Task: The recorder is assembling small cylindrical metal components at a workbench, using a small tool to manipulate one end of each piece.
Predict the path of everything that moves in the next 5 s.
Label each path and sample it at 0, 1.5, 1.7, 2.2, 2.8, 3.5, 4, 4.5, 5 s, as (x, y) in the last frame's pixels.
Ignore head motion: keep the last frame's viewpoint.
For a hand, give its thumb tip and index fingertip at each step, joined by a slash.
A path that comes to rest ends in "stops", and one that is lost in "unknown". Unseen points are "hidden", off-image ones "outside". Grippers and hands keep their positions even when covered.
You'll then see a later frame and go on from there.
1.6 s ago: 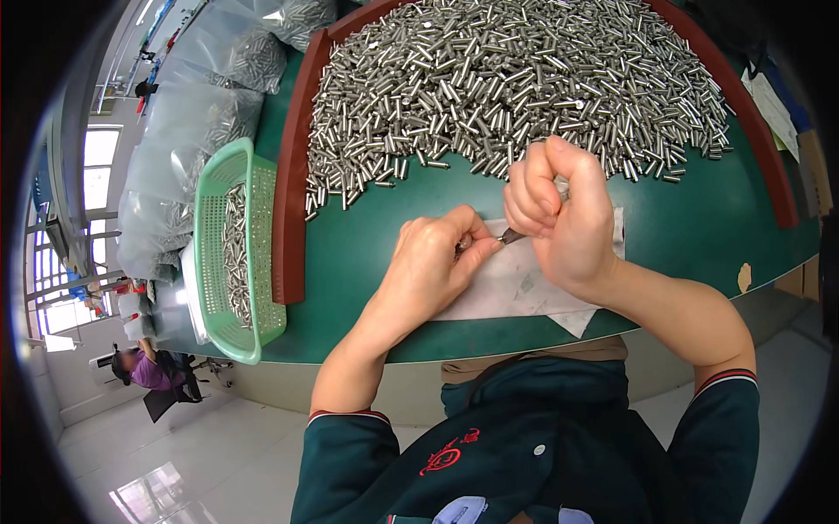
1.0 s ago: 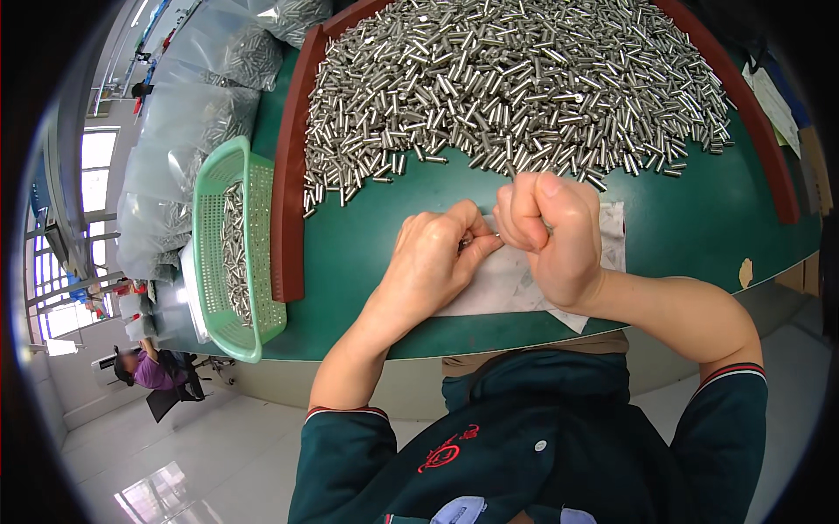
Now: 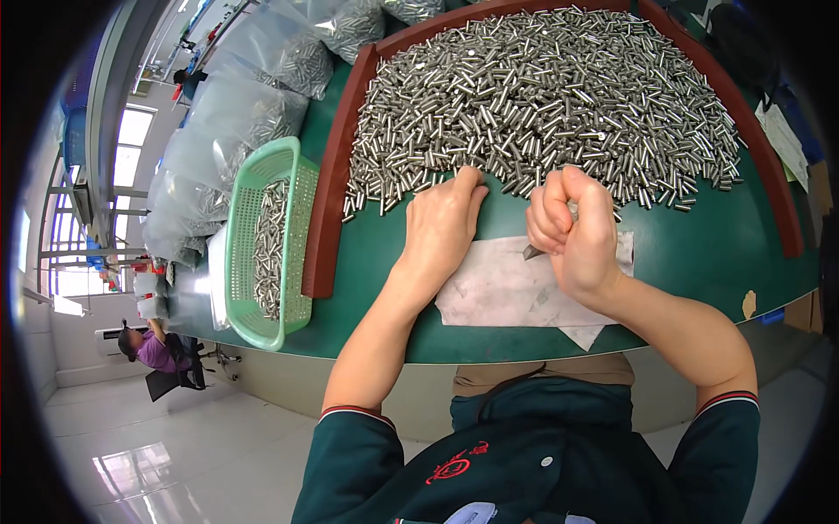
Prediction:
small metal cylinder: hidden (488, 207) (513, 247) (512, 251) (515, 249) hidden hidden hidden hidden
handful of metal cylinders: hidden (449, 217) (479, 250) (483, 257) (488, 254) (410, 210) hidden hidden hidden
left hand: (478, 190)/(474, 180) (479, 213)/(475, 214) (498, 251)/(489, 246) (498, 257)/(488, 254) (503, 254)/(492, 251) (403, 171)/(427, 179) (311, 181)/(292, 170) (438, 202)/(423, 196) (453, 208)/(430, 193)
right hand: (559, 179)/(568, 226) (562, 169)/(570, 221) (577, 165)/(580, 211) (569, 168)/(571, 217) (553, 191)/(556, 239) unknown

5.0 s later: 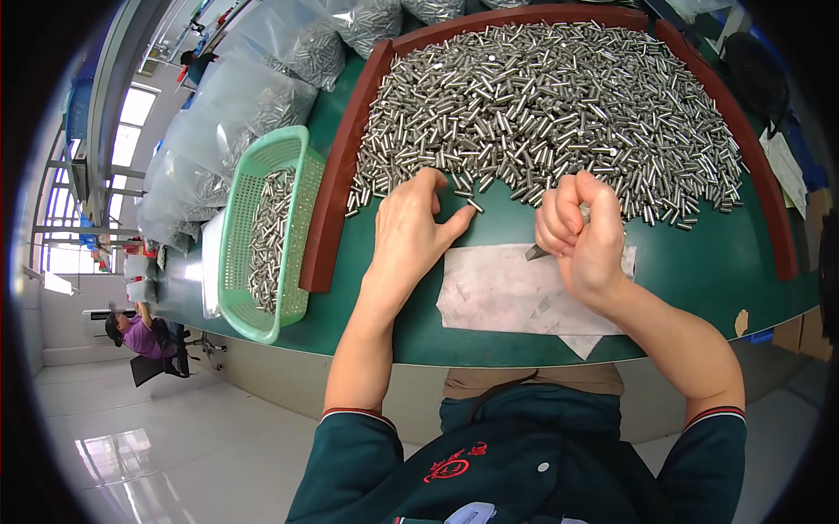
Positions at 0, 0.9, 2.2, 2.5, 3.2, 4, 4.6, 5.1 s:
small metal cylinder: hidden hidden hidden hidden (446, 156) (475, 176) (491, 189) (495, 196)
left hand: (461, 211)/(439, 195) (463, 189)/(449, 192) (443, 213)/(438, 210) (457, 215)/(449, 211) (441, 169)/(449, 144) (472, 187)/(477, 174) (489, 198)/(497, 186) (491, 203)/(501, 195)
right hand: (575, 176)/(576, 227) (586, 167)/(586, 220) (566, 175)/(570, 229) (558, 184)/(566, 236) (566, 189)/(569, 243) stops

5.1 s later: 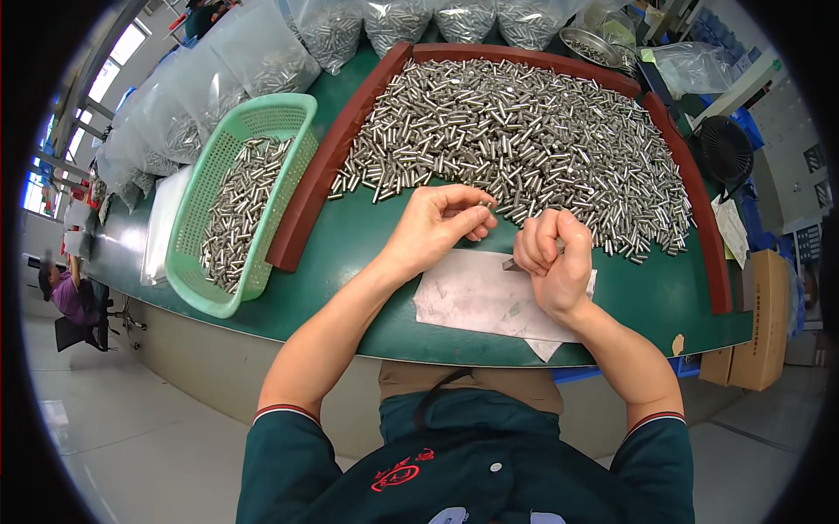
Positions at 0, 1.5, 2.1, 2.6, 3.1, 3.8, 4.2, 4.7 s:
small metal cylinder: (486, 206) (490, 267) (495, 265) (495, 239) hidden hidden hidden hidden
left hand: (483, 211)/(490, 206) (485, 272)/(488, 262) (486, 272)/(489, 263) (492, 240)/(492, 235) (449, 189)/(436, 204) (448, 195)/(433, 195) (440, 188)/(439, 183) (461, 199)/(462, 190)

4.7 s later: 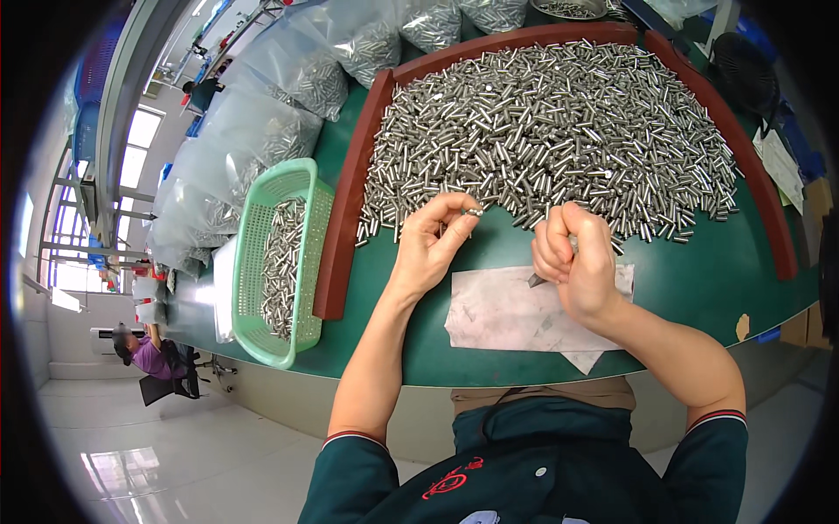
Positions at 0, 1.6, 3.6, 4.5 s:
small metal cylinder: (472, 212) (517, 280) hidden hidden
left hand: (470, 221)/(471, 211) (501, 288)/(494, 285) unknown

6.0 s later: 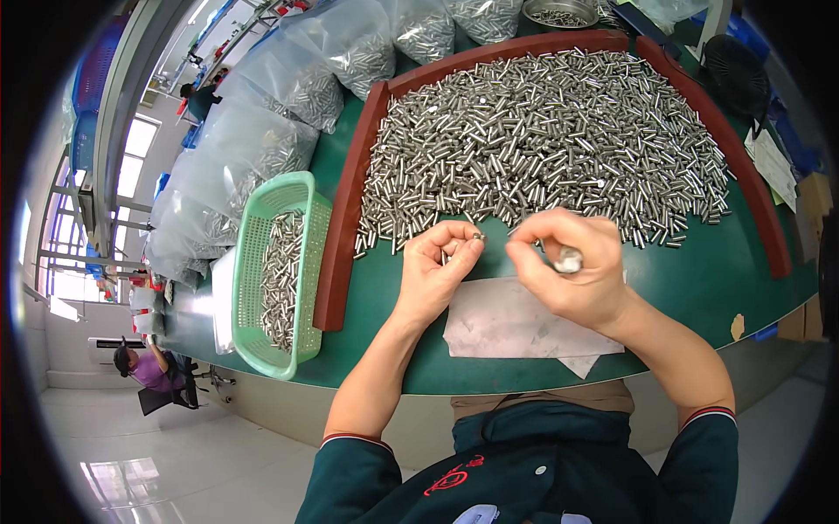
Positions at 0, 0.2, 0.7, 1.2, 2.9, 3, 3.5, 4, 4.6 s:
small pointed hand tool: (568, 261) (540, 265) (538, 268) (539, 268) (549, 278) stops
left hand: (475, 242)/(476, 239) (483, 250)/(484, 247) (484, 254)/(485, 251) (486, 257)/(485, 254) (470, 242)/(462, 241) (470, 240)/(465, 243) (468, 235)/(475, 247) (453, 226)/(468, 232) (468, 222)/(451, 226)
right hand: (525, 247)/(532, 254) (503, 251)/(502, 242) (500, 256)/(502, 246) (502, 255)/(506, 252) (574, 197)/(580, 246) stops

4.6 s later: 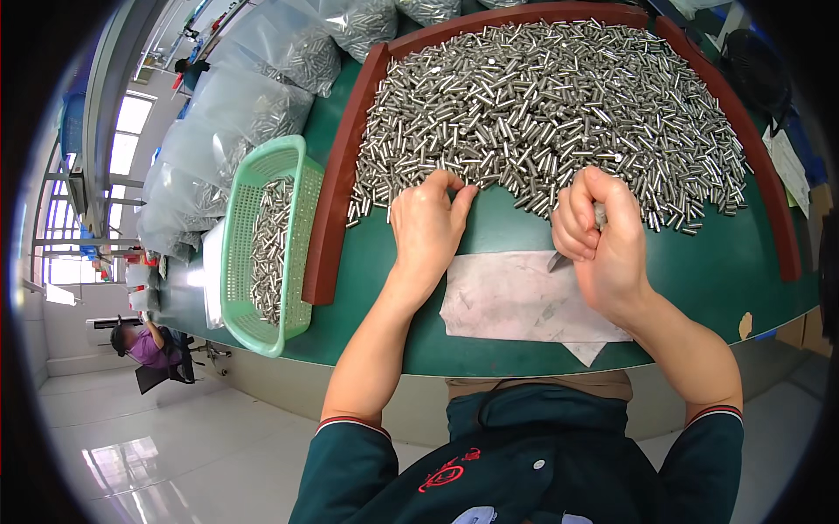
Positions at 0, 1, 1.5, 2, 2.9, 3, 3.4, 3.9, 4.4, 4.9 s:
small pointed hand tool: (558, 262) (560, 261) (561, 262) (561, 264) (542, 263) (543, 263) (543, 263) (540, 263) (542, 267) (544, 272)
small metal cylinder: hidden (493, 191) (470, 190) (473, 196) (522, 272) (523, 272) (522, 273) (521, 271) (516, 274) (522, 263)
left hand: (470, 192)/(451, 196) (483, 208)/(473, 195) (461, 189)/(468, 190) (466, 190)/(479, 191) (514, 280)/(496, 275) (514, 280)/(496, 275) (514, 281)/(495, 279) (514, 281)/(497, 279) (517, 280)/(497, 277) (515, 268)/(498, 266)
right hand: (585, 174)/(590, 224) (584, 173)/(592, 225) (584, 175)/(592, 225) (583, 177)/(594, 228) (588, 192)/(593, 242) (588, 195)/(592, 242) (589, 194)/(592, 246) (588, 198)/(588, 250) (560, 233)/(565, 285) (571, 198)/(575, 248)

